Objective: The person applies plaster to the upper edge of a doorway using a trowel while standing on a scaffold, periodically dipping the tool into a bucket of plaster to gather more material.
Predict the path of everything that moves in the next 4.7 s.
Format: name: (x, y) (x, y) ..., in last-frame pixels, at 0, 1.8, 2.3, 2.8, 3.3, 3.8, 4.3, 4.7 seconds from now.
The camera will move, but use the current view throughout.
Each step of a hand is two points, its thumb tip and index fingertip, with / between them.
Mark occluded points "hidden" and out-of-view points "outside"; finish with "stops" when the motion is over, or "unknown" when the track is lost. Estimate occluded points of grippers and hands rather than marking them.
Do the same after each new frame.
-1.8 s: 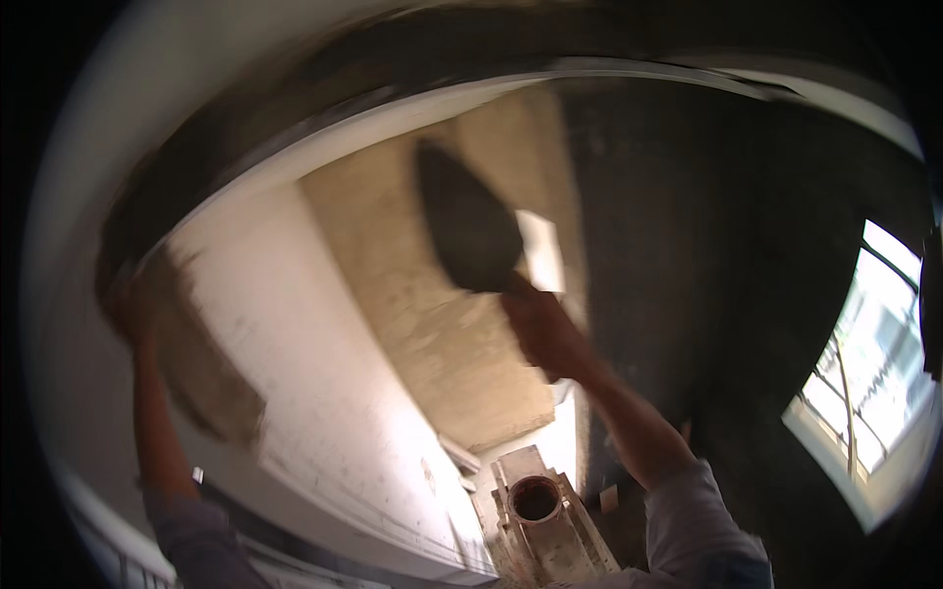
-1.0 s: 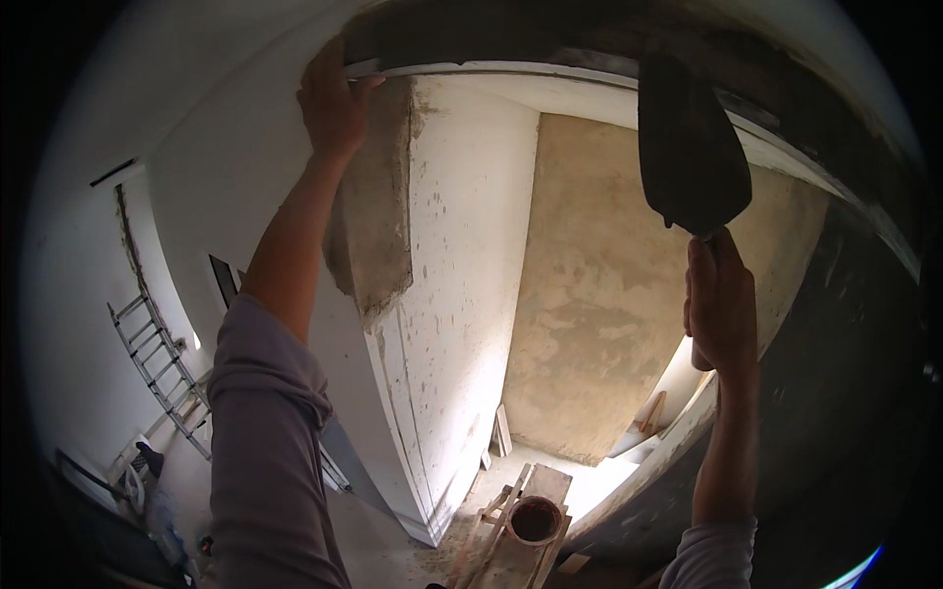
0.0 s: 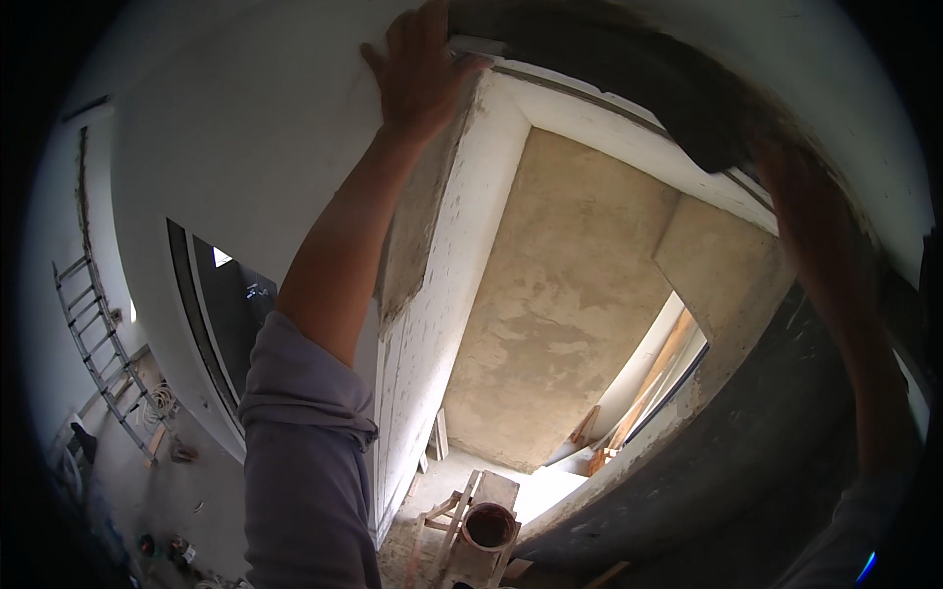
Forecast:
steel trowel with wooden handle: (707, 125) (551, 528) (538, 527) (516, 521) (507, 525) (506, 539) (504, 531) (525, 463)
right hand: (769, 164)/(775, 144) (547, 551)/(552, 548) (518, 543)/(523, 544) (519, 540)/(527, 538) (522, 520)/(522, 519) (518, 538)/(513, 536) (526, 545)/(523, 535) (553, 486)/(556, 472)

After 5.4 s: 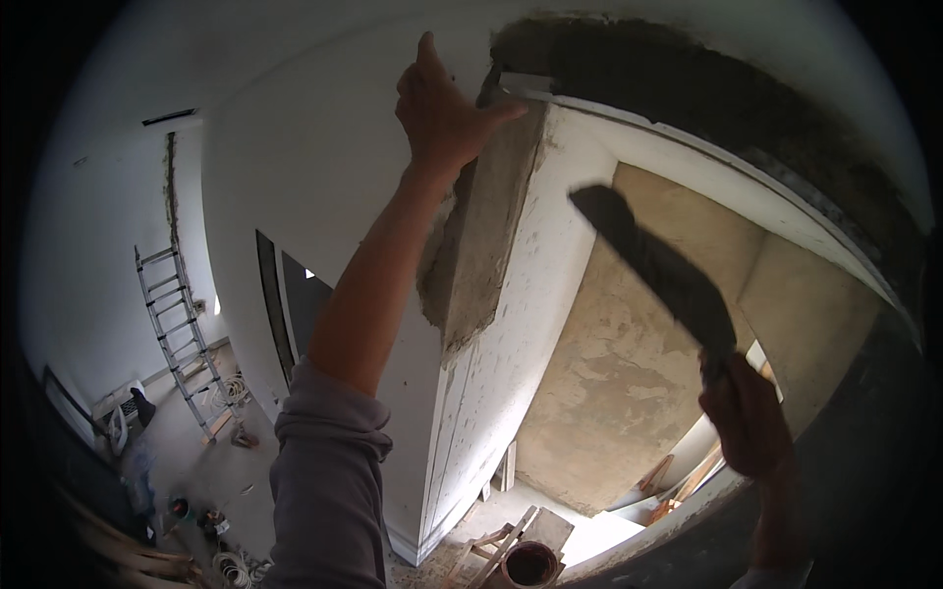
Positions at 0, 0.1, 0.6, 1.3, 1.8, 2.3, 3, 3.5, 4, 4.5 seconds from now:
steel trowel with wooden handle: (678, 287) (672, 211) (581, 85) (649, 124) (554, 96) (659, 121) (635, 93) (741, 171) (615, 83) (758, 161)
left hand: (516, 107)/(422, 41) (514, 99)/(415, 40) (534, 94)/(421, 50) (531, 93)/(427, 48) (537, 87)/(428, 46) (533, 95)/(436, 47) (533, 93)/(435, 44) (535, 96)/(441, 49) (527, 93)/(434, 46) (520, 92)/(431, 43)
right hand: (702, 393)/(705, 375) (709, 342)/(709, 327) (654, 141)/(615, 168) (706, 206)/(657, 221) (623, 130)/(589, 160) (711, 196)/(667, 210) (690, 141)/(644, 158) (785, 260)/(725, 247) (645, 129)/(609, 148) (799, 243)/(758, 229)

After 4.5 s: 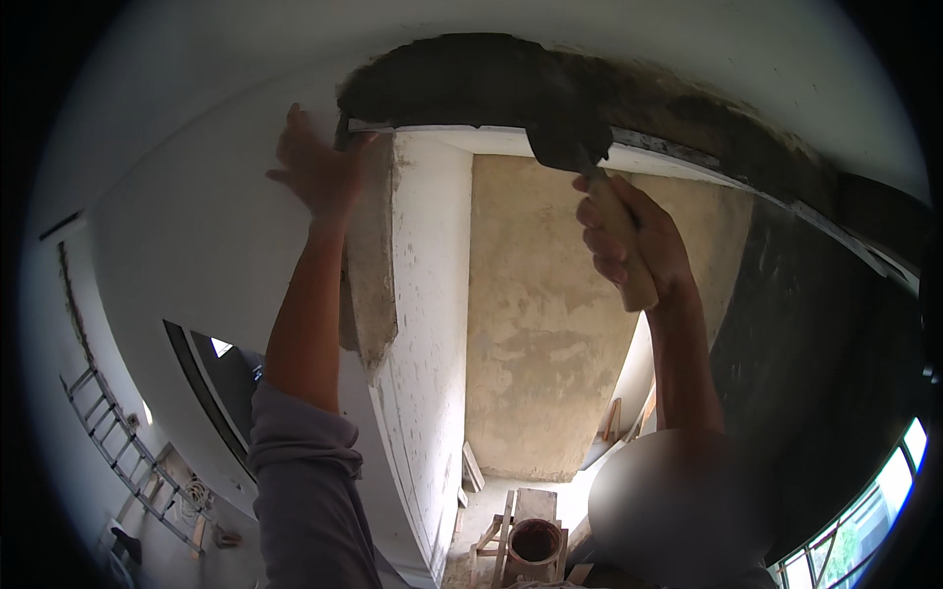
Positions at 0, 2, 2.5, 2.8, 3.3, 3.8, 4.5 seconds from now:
steel trowel with wooden handle: (567, 133) (579, 116) (431, 140) (402, 135) (461, 121) (458, 107) (531, 131)
right hand: (620, 181)/(581, 183) (627, 156)/(595, 170) (496, 158)/(490, 188) (457, 129)/(461, 160) (524, 129)/(521, 159) (500, 112)/(504, 141) (572, 175)/(559, 193)

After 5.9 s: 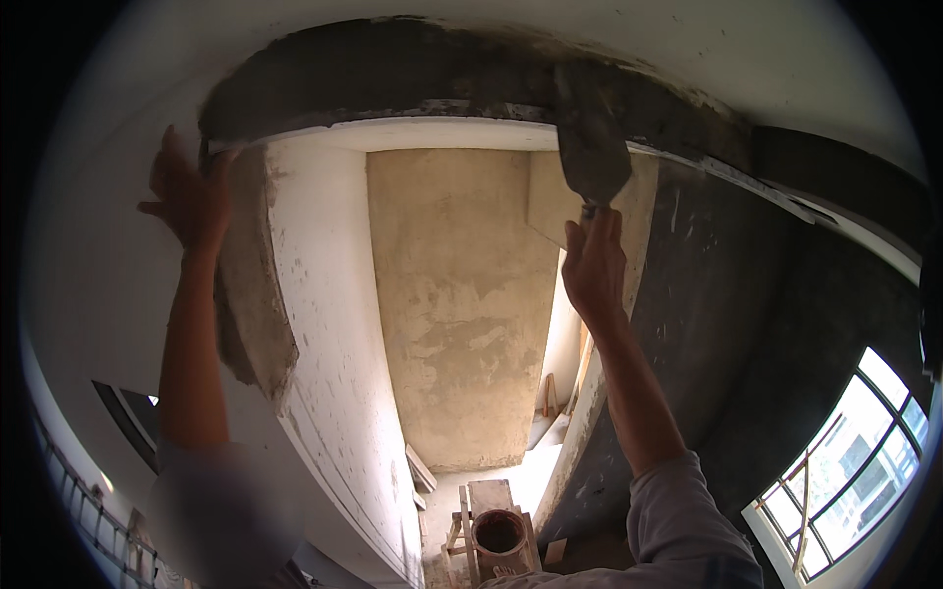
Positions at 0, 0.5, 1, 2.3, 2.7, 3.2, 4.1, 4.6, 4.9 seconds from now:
steel trowel with wooden handle: (594, 155) (606, 345) (560, 520) (516, 538) (509, 557) (521, 540) (544, 498) (545, 470) (541, 460)
left hand: (226, 147)/(169, 130) (240, 147)/(183, 126) (361, 435)/(316, 419) outside outside outside (475, 573)/(474, 574) (349, 558)/(336, 541) (364, 542)/(360, 543)
right hand: (569, 230)/(593, 198) (601, 399)/(613, 375) (585, 535)/(585, 526) (525, 527)/(527, 528) (530, 542)/(523, 545) (553, 545)/(541, 540) (582, 514)/(571, 502) (584, 495)/(573, 481) (580, 491)/(567, 478)

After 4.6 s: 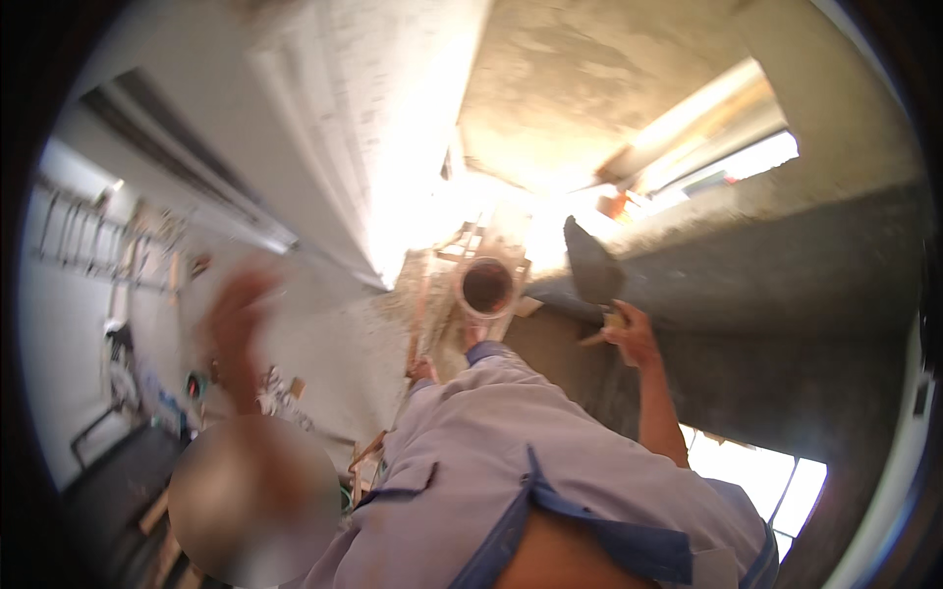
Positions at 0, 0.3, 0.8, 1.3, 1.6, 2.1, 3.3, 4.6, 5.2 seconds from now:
steel trowel with wooden handle: (594, 269) (603, 262) (613, 258) (875, 144) hidden hidden hidden hidden hidden
left hand: (299, 303)/(294, 263) (338, 259)/(336, 250) (248, 221)/(248, 209) unknown
right hand: (608, 331)/(609, 304) (613, 330)/(611, 302) (615, 329)/(620, 309) (808, 298)/(822, 249) unknown

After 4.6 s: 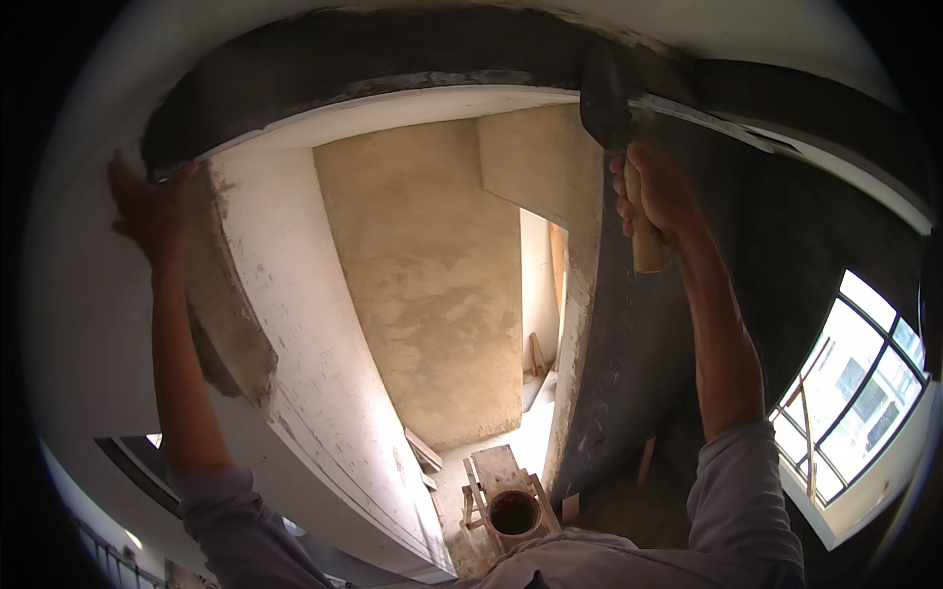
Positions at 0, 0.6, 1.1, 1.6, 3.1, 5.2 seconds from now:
steel trowel with wooden handle: (606, 106) (364, 135) (438, 110) (559, 81) (439, 142) outside
left hand: (192, 155)/(120, 152) (198, 150)/(123, 147) (200, 152)/(130, 145) (186, 158)/(119, 154) (188, 154)/(125, 150) (289, 211)/(259, 178)
right hand: (630, 144)/(619, 168) (430, 174)/(435, 180) (505, 165)/(496, 159) (598, 110)/(602, 125) (489, 214)/(482, 216) outside

